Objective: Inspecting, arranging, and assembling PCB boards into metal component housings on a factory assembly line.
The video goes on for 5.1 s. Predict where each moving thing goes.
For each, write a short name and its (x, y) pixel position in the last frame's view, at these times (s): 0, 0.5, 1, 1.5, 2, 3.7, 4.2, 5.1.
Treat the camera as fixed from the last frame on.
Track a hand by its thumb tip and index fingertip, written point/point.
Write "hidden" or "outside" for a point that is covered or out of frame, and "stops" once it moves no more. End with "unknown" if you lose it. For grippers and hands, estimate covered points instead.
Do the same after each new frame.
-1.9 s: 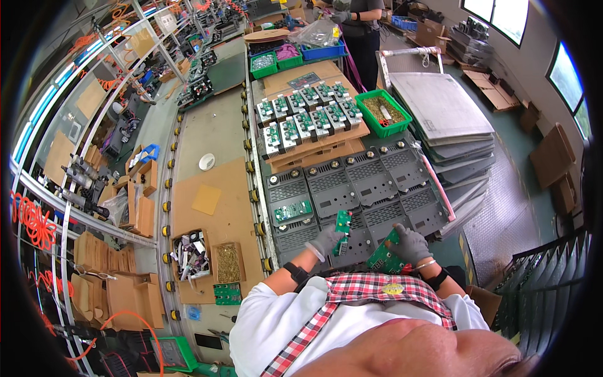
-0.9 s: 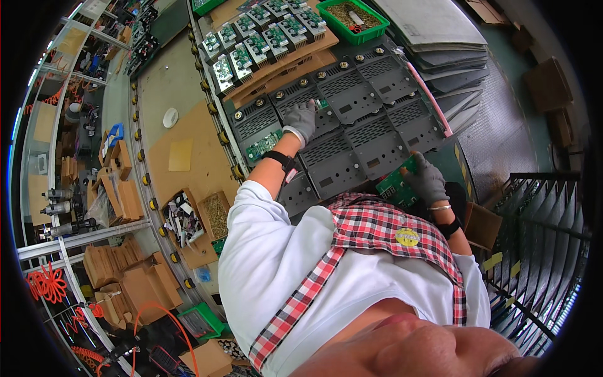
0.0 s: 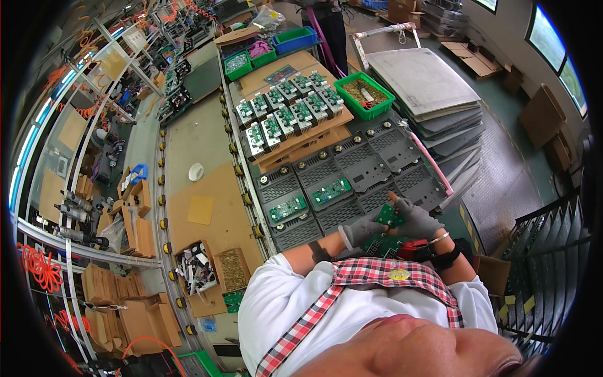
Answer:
small green circuit board: (382, 226) (363, 216) (360, 221) (360, 224) (361, 223) (399, 209) (385, 201) (372, 190)
small green circuit board: (396, 231) (386, 218) (387, 222) (385, 225) (389, 223) (415, 206) (420, 202) (420, 198)
left hand: (387, 227)/(396, 217) (370, 217)/(378, 206) (370, 226)/(375, 220) (368, 226)/(371, 222) (370, 228)/(372, 224) (402, 213)/(403, 205) (390, 204)/(393, 201) (373, 200)/(378, 189)
right hand: (392, 230)/(393, 195) (383, 220)/(378, 209) (379, 223)/(374, 218) (377, 223)/(372, 217) (381, 227)/(376, 220) (412, 206)/(404, 199) (420, 193)/(410, 187) (420, 190)/(411, 182)

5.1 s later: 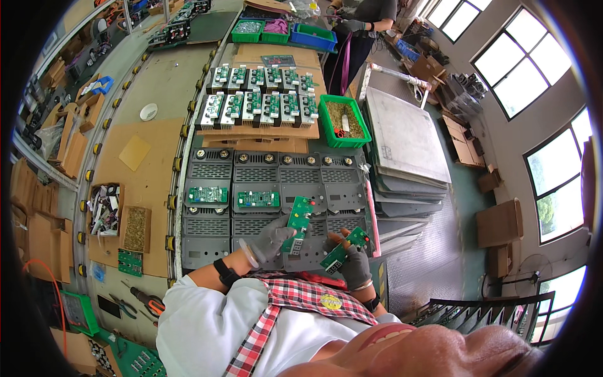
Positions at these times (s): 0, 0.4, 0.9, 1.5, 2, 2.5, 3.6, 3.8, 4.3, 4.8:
small green circuit board: (297, 224) (289, 224) (289, 222) (287, 214) (292, 207) (314, 194) (309, 202) stops
small green circuit board: (345, 251) (340, 253) (340, 255) (343, 260) (346, 259) (363, 263) (366, 258) (367, 238) (360, 182) (361, 194)
left hand: (295, 232)/(305, 222) (291, 228)/(303, 226) (283, 216)/(301, 220) (280, 212)/(296, 207) (286, 210)/(292, 205) (306, 200)/(306, 188) (349, 260)/(354, 261) (347, 243)/(350, 241) (339, 187)/(337, 184) (336, 194)/(336, 191)
right hand: (349, 243)/(343, 231) (345, 245)/(340, 232) (346, 247)/(340, 236) (349, 251)/(341, 240) (351, 251)/(344, 239) (367, 260)/(358, 250) (370, 251)/(359, 237) (371, 252)/(362, 239) (395, 268)/(389, 259) (408, 279)/(402, 271)

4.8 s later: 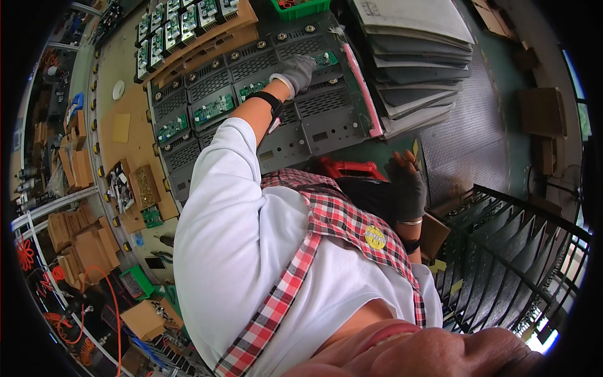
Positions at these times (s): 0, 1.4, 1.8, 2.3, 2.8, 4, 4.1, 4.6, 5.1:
small green circuit board: hidden (184, 305) (184, 305) (184, 305) (184, 305) (170, 313) (158, 306) (209, 272) (244, 213)
small green circuit board: hidden (191, 305) (191, 305) (191, 305) (191, 305) (182, 299) (173, 293) (222, 247) (267, 196)
small green circuit board: hidden (195, 308) (195, 308) (195, 308) (195, 308) (191, 291) (186, 288) (235, 222) (291, 183)
small green circuit board: hidden (196, 314) (196, 314) (196, 314) (196, 314) (193, 298) (188, 303) (235, 230) (309, 187)
left hand: (307, 70)/(308, 66) (301, 69)/(302, 64) (302, 67)/(305, 63) (311, 78)/(312, 69) (166, 250)/(160, 250) (192, 302)/(196, 302) (186, 299)/(189, 300) (200, 240)/(212, 226) (237, 194)/(261, 180)
right hand: (413, 166)/(406, 154) (425, 172)/(419, 158) (423, 176)/(417, 163) (419, 171)/(413, 157) (309, 133)/(295, 129) (208, 249)/(203, 244) (203, 247)/(199, 241) (237, 205)/(228, 185) (319, 159)/(312, 147)

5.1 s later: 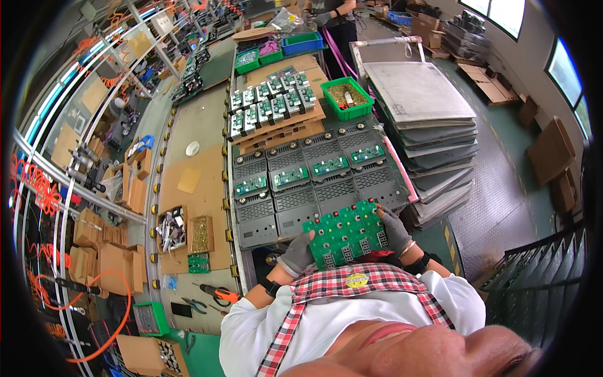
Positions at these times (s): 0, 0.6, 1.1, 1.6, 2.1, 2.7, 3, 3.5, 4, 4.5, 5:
small green circuit board: (319, 243) (278, 240) (286, 253) (280, 252) (294, 246) (264, 227) (268, 228) (260, 232) stops
small green circuit board: (337, 237) (298, 241) (302, 260) (297, 258) (308, 259) (337, 254) (327, 254) (302, 253) (298, 257) (289, 237) (310, 215)
small green circuit board: (355, 231) (320, 243) (324, 271) (319, 268) (330, 267) (353, 267) (342, 268) (321, 267) (317, 266) (320, 262) (340, 271)
small green circuit board: (373, 225) (332, 247) (330, 280) (326, 276) (338, 274) (362, 281) (348, 283) (328, 281) (322, 280) (326, 277) (343, 285)
left hand: (313, 230)/(332, 226) (283, 232)/(294, 236) (298, 253)/(313, 247) (293, 249)/(300, 249) (306, 249)/(310, 248) (263, 233)/(263, 224) (269, 234)/(269, 221) (302, 250)/(320, 245) (305, 257)/(312, 251) (294, 236)/(299, 236) (307, 223)/(311, 210)
right hand: (378, 210)/(371, 205) (355, 226)/(359, 213) (310, 263)/(325, 243) (301, 255)/(313, 235) (312, 253)/(322, 233) (344, 248)/(362, 232) (338, 253)/(356, 235) (314, 250)/(331, 228) (315, 264)/(330, 249) (322, 260)/(340, 246) (343, 269)/(364, 255)

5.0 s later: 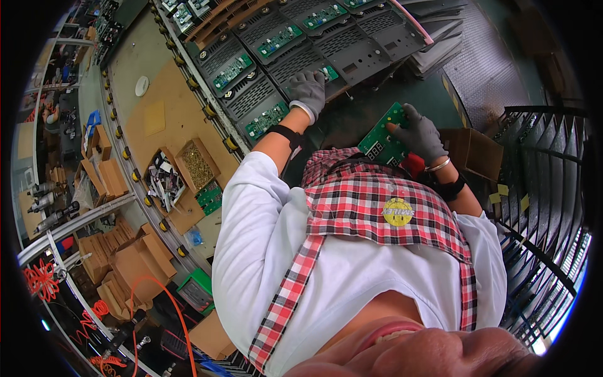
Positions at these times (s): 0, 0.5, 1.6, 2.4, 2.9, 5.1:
small green circuit board: (382, 132) (387, 130) (448, 67) (363, 60) (358, 57) (363, 64)
small green circuit board: (396, 147) (373, 146) (431, 78) (456, 93) (447, 77) (402, 43)
left hand: (315, 90)/(314, 75) (371, 128)/(382, 129) (423, 87)/(429, 81) (352, 76)/(351, 59) (348, 77)/(346, 57) (356, 133)/(349, 123)
right hand: (390, 128)/(404, 107) (382, 133)/(389, 102) (446, 84)/(445, 72) (464, 78)/(455, 72) (456, 61)/(445, 55) (442, 66)/(430, 64)

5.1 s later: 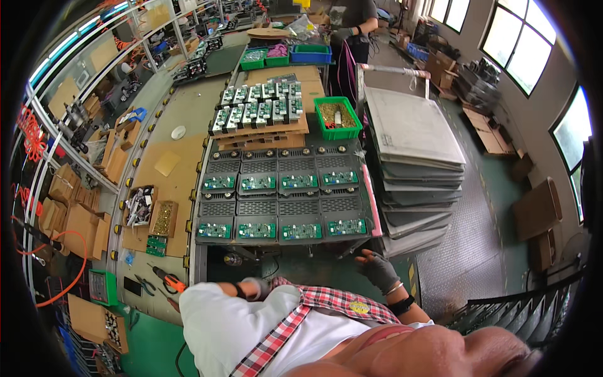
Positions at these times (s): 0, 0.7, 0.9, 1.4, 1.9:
left hand: (278, 280)/(278, 270) (247, 304)/(247, 304) (239, 311)/(239, 310) (224, 327)/(220, 327) (232, 336)/(226, 327)
right hand: (373, 256)/(365, 251) (233, 325)/(230, 325) (237, 324)/(235, 324) (254, 331)/(252, 330) (278, 344)/(276, 344)

